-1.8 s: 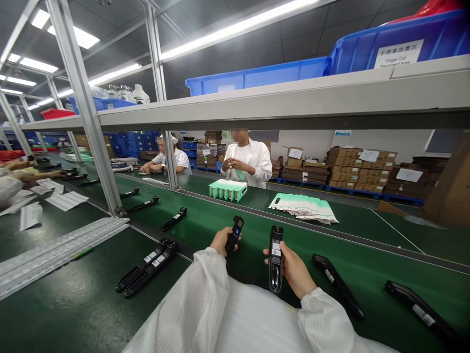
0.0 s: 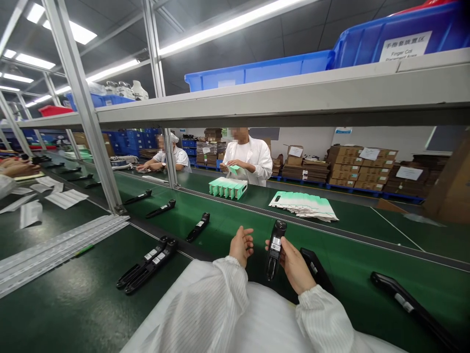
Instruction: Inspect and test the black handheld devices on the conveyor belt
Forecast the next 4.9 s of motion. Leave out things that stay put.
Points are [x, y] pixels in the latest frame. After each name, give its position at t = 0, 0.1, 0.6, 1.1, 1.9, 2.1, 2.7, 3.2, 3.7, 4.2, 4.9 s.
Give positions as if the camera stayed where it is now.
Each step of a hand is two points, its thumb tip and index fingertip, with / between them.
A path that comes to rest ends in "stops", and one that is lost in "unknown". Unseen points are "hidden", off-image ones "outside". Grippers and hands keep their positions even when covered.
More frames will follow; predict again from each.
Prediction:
black handheld device: [275, 249] [277, 256] [276, 253] [280, 252] [319, 272] stops
black handheld device: [198, 227] [198, 227] [198, 227] [219, 227] [252, 237] [258, 237] [275, 244] [282, 252] [285, 253] [284, 251] [322, 276]
black handheld device: [161, 209] [161, 209] [161, 209] [161, 209] [161, 209] [161, 209] [161, 209] [161, 209] [161, 209] [161, 209] [244, 234]
left hand: [243, 225]/[252, 231] [246, 227]/[254, 232] [258, 236]/[260, 237] [224, 235]/[221, 223] [253, 226]/[267, 229] [259, 229]/[268, 231] [270, 236]/[269, 229] [249, 225]/[256, 231] [258, 232]/[260, 236] [242, 234]/[242, 226] [245, 223]/[257, 227]
right hand: [282, 237]/[272, 240] [279, 239]/[272, 247] [279, 259]/[277, 248] [279, 250]/[275, 241] [277, 242]/[275, 239] [278, 241]/[275, 238] [282, 236]/[274, 235] [285, 235]/[276, 241] [282, 251]/[281, 245] [285, 250]/[281, 241] [277, 243]/[273, 242]

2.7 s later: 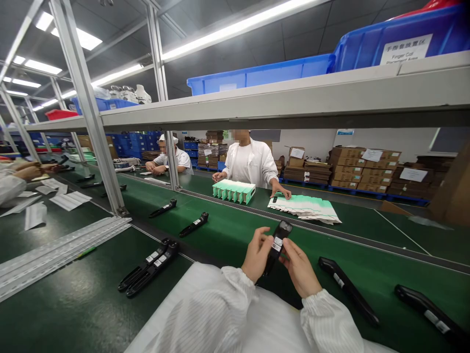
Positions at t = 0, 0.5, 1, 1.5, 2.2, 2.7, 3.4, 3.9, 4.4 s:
black handheld device: [277, 247] [283, 256] [287, 256] [286, 254] [325, 280] stops
black handheld device: [194, 225] [194, 225] [194, 225] [194, 225] [243, 237] [255, 236] [268, 251] [267, 258] [278, 256]
left hand: [272, 238]/[271, 231] [250, 227]/[257, 234] [259, 235]/[262, 238] [243, 237]/[244, 228] [247, 226]/[259, 229] [262, 232]/[268, 234] [252, 228]/[259, 231] [248, 230]/[254, 234] [258, 235]/[258, 236]
right hand: [284, 239]/[276, 238] [287, 238]/[278, 243] [284, 254]/[283, 248] [287, 253]/[283, 244] [279, 246]/[275, 244] [282, 242]/[279, 239] [283, 240]/[274, 239] [281, 242]/[271, 246] [284, 260]/[283, 252]

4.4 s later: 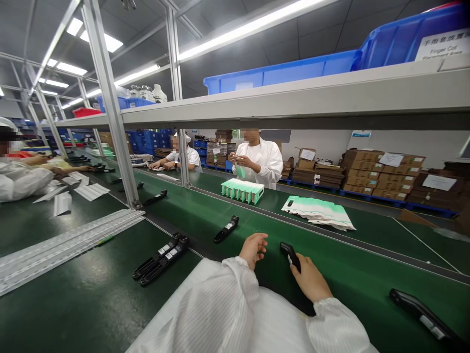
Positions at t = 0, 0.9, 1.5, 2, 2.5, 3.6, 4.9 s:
black handheld device: [291, 258] [333, 278] stops
black handheld device: [226, 229] [259, 234] [276, 234] [290, 243] [289, 255] [296, 259] [329, 291]
left hand: [266, 236]/[267, 237] [256, 228]/[265, 231] [277, 237]/[278, 233] [291, 256]/[286, 233] [288, 241]/[291, 239] [267, 233]/[274, 239] [334, 319]/[333, 313]
right hand: [293, 263]/[292, 254] [286, 250]/[285, 245] [295, 243]/[289, 240] [297, 241]/[288, 237] [295, 243]/[287, 248] [289, 257]/[287, 255] unknown

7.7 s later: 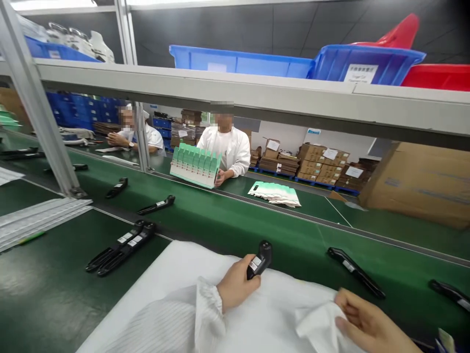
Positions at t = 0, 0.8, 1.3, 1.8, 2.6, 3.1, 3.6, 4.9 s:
black handheld device: [258, 262] [256, 262] [258, 266] [258, 261] [243, 252] [255, 220] [261, 226] hidden
black handheld device: [156, 205] [156, 205] [156, 205] [156, 205] [156, 205] [156, 205] [156, 205] [246, 219]
left hand: [257, 278]/[260, 265] [258, 283]/[262, 273] [259, 284]/[262, 266] [257, 278]/[258, 255] [243, 238]/[258, 245] [255, 230]/[255, 222] [241, 224]/[239, 212] [247, 228]/[246, 222]
right hand: [323, 305]/[329, 313] [264, 258]/[262, 250] [266, 259]/[263, 248] [295, 243]/[285, 239] [269, 267]/[268, 284] [268, 220]/[262, 221] [265, 221]/[257, 222] [268, 228]/[265, 224]

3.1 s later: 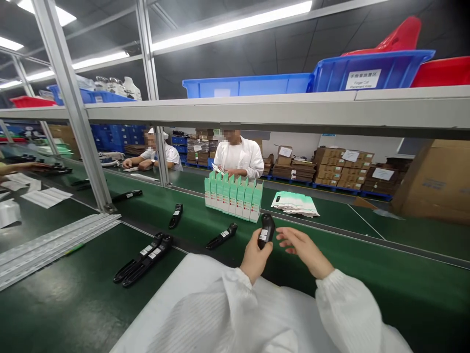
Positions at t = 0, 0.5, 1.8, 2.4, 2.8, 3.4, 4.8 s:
black handheld device: [265, 233] [271, 241] hidden [387, 280] stops
black handheld device: [222, 236] [222, 236] [257, 232] [270, 245] [271, 245] [277, 244] [316, 264]
black handheld device: [176, 216] [176, 216] [176, 216] [176, 216] [221, 227] [254, 237] [270, 249]
left hand: [269, 243]/[268, 234] [255, 236]/[252, 224] [261, 241]/[260, 234] [254, 231]/[256, 228] [221, 236]/[220, 226] [249, 229]/[261, 235] [245, 232]/[247, 234]
right hand: [281, 232]/[276, 234] [279, 233]/[271, 235] [283, 241]/[281, 236] [277, 237]/[270, 238] [276, 237]/[269, 238] [276, 250]/[276, 243] [272, 239]/[265, 246]

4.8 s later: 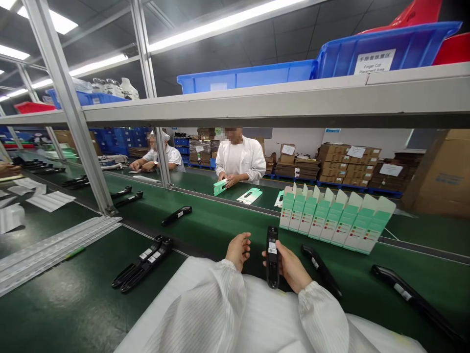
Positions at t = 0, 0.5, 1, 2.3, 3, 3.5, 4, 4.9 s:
black handheld device: [272, 257] [275, 249] [326, 275] stops
black handheld device: [176, 216] [176, 216] [176, 216] [217, 228] [239, 234] [261, 230] [272, 242] [282, 247]
left hand: [247, 233]/[250, 235] [255, 239]/[256, 239] [258, 242]/[260, 243] [222, 238]/[221, 228] [244, 225]/[257, 229] [270, 243]/[264, 226] [246, 228]/[255, 233] [257, 240]/[257, 241]
right hand: [276, 240]/[269, 248] [276, 252]/[275, 244] [260, 270]/[253, 270] [261, 262]/[256, 267] [270, 244]/[265, 247] [283, 233]/[267, 231] [277, 236]/[269, 235] [286, 246]/[282, 238]

